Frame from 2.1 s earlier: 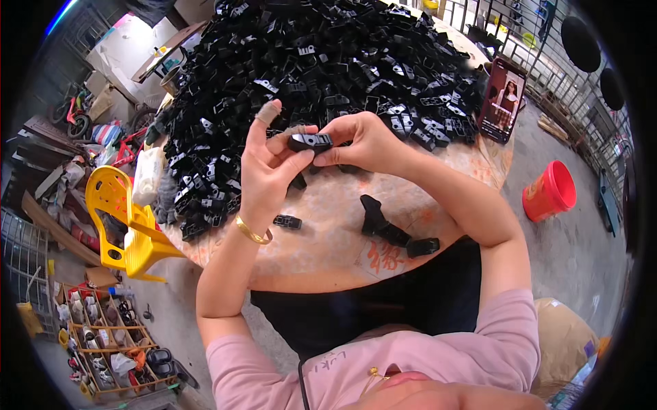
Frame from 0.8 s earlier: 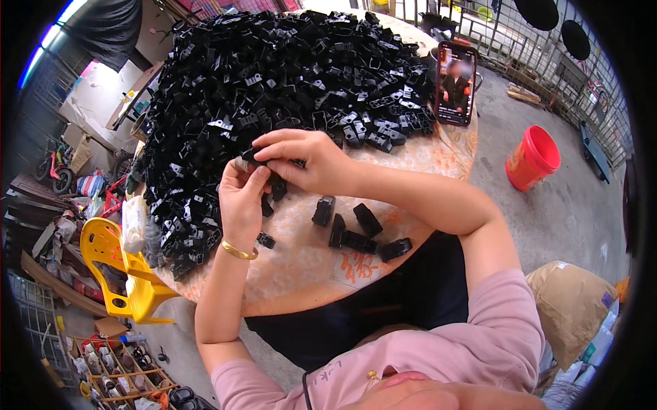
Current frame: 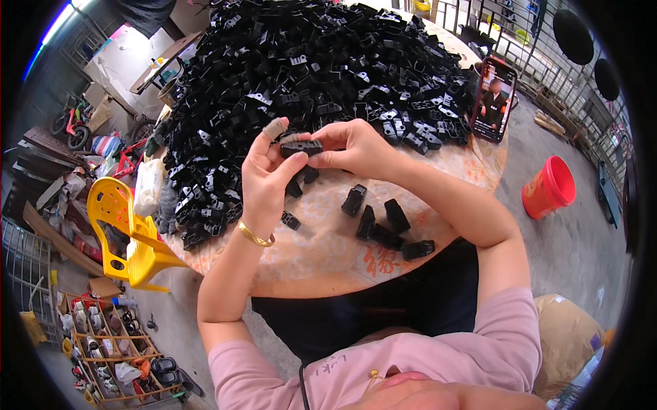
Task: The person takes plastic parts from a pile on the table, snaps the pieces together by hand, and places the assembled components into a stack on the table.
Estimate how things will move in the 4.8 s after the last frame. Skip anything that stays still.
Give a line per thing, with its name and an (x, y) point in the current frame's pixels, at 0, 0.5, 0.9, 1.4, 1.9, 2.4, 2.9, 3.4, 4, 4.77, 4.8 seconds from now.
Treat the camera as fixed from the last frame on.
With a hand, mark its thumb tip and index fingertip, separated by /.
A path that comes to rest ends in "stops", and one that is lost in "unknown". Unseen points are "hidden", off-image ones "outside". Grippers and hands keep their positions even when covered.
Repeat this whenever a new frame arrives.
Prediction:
black plastic clip: (301, 149) (354, 224) (355, 244) stops
black plastic clip: hidden hidden (361, 172) (333, 156) (328, 150) (325, 136) (324, 134) (320, 122) (314, 126) (335, 232) (335, 232)
left hand: (300, 153)/(284, 119) (361, 228)/(361, 204) (353, 181)/(361, 163) (341, 165)/(337, 148) (335, 162)/(333, 131) (332, 146)/(328, 126) (330, 143)/(326, 121) (319, 133)/(315, 115) (324, 135)/(310, 108) (350, 194)/(342, 181) (350, 182)/(339, 170)
right hand: (311, 164)/(311, 152) (366, 84)/(358, 68) (349, 92)/(353, 76) (356, 92)/(361, 82) (348, 86)/(349, 78) (359, 95)/(357, 92) (363, 99)/(355, 92) (335, 120)/(329, 119) (334, 134)/(327, 121) (386, 168)/(373, 147) (385, 165)/(373, 146)

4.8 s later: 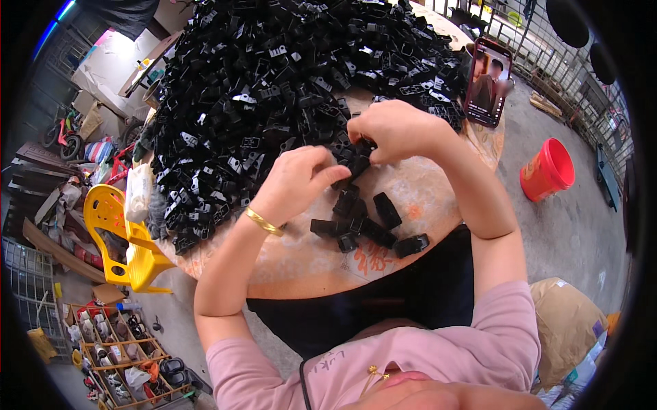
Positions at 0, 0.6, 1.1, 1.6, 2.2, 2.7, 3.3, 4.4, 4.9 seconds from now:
black plastic clip: (363, 147) (294, 118) (304, 119) (317, 146) (320, 210) stops
black plastic clip: hidden hidden hidden hidden (305, 135) (291, 130) (305, 124) hidden (386, 216)
left hand: (337, 177)/(326, 164) (282, 122)/(290, 113) (299, 131)/(287, 109) (318, 151)/(313, 111) (302, 128)/(302, 125) (292, 119)/(297, 114) (299, 124)/(301, 110) (376, 222)/(377, 183) (275, 97)/(265, 92)
right hand: (375, 156)/(361, 136) (309, 129)/(305, 107) (311, 132)/(304, 106) (354, 163)/(329, 131) (320, 133)/(318, 119) (346, 78)/(343, 72) (327, 118)/(316, 116) (358, 146)/(347, 137) (332, 111)/(317, 97)

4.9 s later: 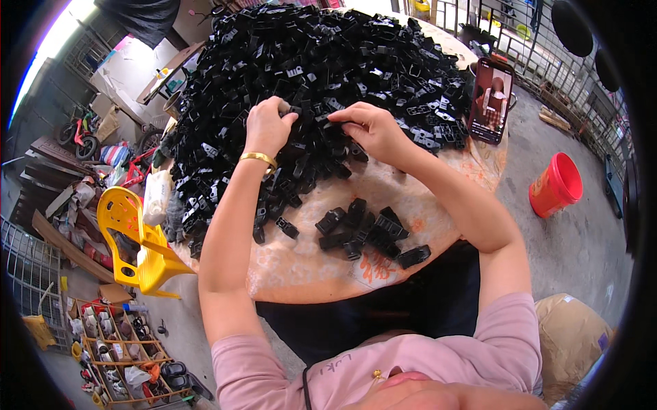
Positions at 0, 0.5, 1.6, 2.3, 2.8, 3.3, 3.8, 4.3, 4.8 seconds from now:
black plastic clip: (292, 112) (327, 119) (362, 192) (407, 242) stops
black plastic clip: hidden hidden hidden (312, 107) (329, 111) (322, 150) (333, 136) (379, 198) (379, 198)
left hand: (293, 114)/(283, 109) (324, 131)/(322, 112) (369, 202)/(368, 172) (314, 111)/(297, 107) (312, 121)/(310, 100) (312, 124)/(326, 132) (332, 145)/(335, 132) (357, 164)/(361, 156) (313, 107)/(304, 97)
right hand: (345, 129)/(332, 116) (336, 131)/(336, 118) (350, 143)/(353, 126) (344, 127)/(344, 111) (336, 124)/(334, 106) (340, 150)/(322, 141) (342, 142)/(326, 109) (353, 141)/(357, 127) (354, 142)/(357, 123)

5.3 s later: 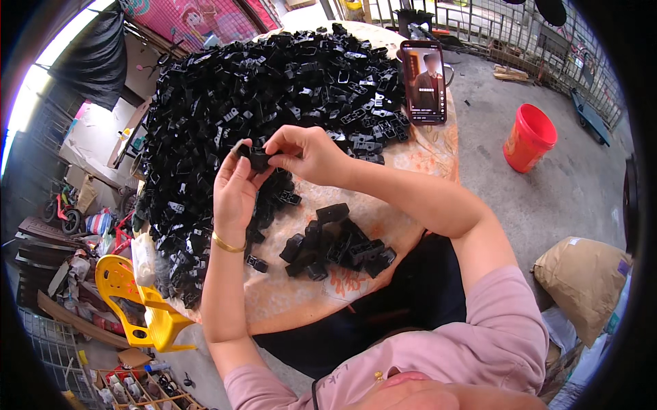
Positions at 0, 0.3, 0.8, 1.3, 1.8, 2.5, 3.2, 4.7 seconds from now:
black plastic clip: (257, 157) (261, 175) (290, 201) (322, 228) (337, 248) stops
black plastic clip: hidden hidden hidden hidden hidden (263, 144) (277, 151) (324, 225)
left hand: (240, 157)/(246, 141) (245, 162)/(257, 154) (263, 169)/(272, 169) (325, 236)/(335, 210) (223, 150)/(221, 144) (254, 135)/(249, 135) (264, 153)/(266, 142) outside
right hand: (271, 168)/(269, 150) (281, 171)/(257, 162) (280, 181)/(247, 166) (307, 141)/(312, 124) (320, 161)/(317, 150) (278, 151)/(270, 130) (280, 158)/(277, 139) (282, 149)/(285, 140)

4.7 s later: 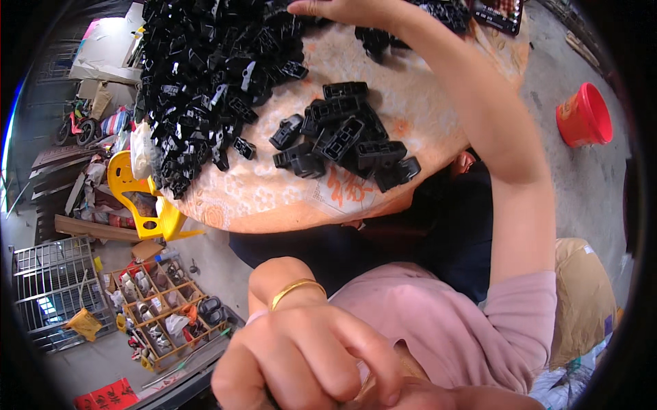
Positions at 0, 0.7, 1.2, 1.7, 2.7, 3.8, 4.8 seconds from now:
left hand: outside outside outside outside (445, 230)/(440, 185) (361, 224)/(363, 215) (146, 6)/(139, 11)
right hand: (296, 10)/(303, 2) (296, 18)/(302, 4) (300, 20)/(302, 7) (281, 67)/(278, 57) (444, 209)/(425, 186) (411, 61)/(411, 13) outside

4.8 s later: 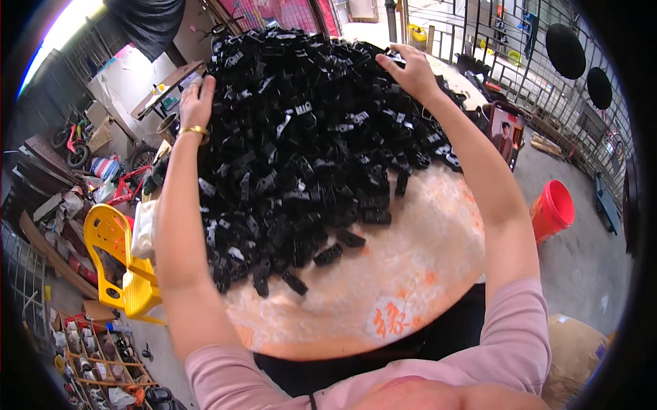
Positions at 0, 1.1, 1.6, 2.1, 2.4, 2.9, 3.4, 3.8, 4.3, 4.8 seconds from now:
black plastic clip: hidden hidden (383, 210) (379, 216) (378, 221) (386, 235) (377, 218) (378, 220) (406, 282) (399, 292)
black plastic insert: hidden hidden hidden hidden (430, 199) (430, 190) (390, 219) (382, 221) (406, 282) (399, 292)
black plastic insert: hidden hidden hidden hidden hidden hidden (451, 180) (451, 180) (441, 180) (393, 195)
left hand: (211, 78)/(197, 76) (380, 101)/(359, 75) (381, 215)/(380, 194) (372, 221)/(376, 206) (389, 232)/(371, 214) (392, 243)/(391, 217) (383, 230)/(375, 207) (377, 221)/(366, 185) (408, 272)/(412, 255) (372, 213)/(376, 194)
right hand: (376, 58)/(392, 46) (375, 105)/(381, 76) (418, 175)/(408, 162) (414, 217)/(410, 192) (431, 205)/(433, 201) (425, 193)/(427, 180) (395, 217)/(384, 213) (387, 221)/(386, 198) (435, 182)/(437, 163) (404, 204)/(395, 188)

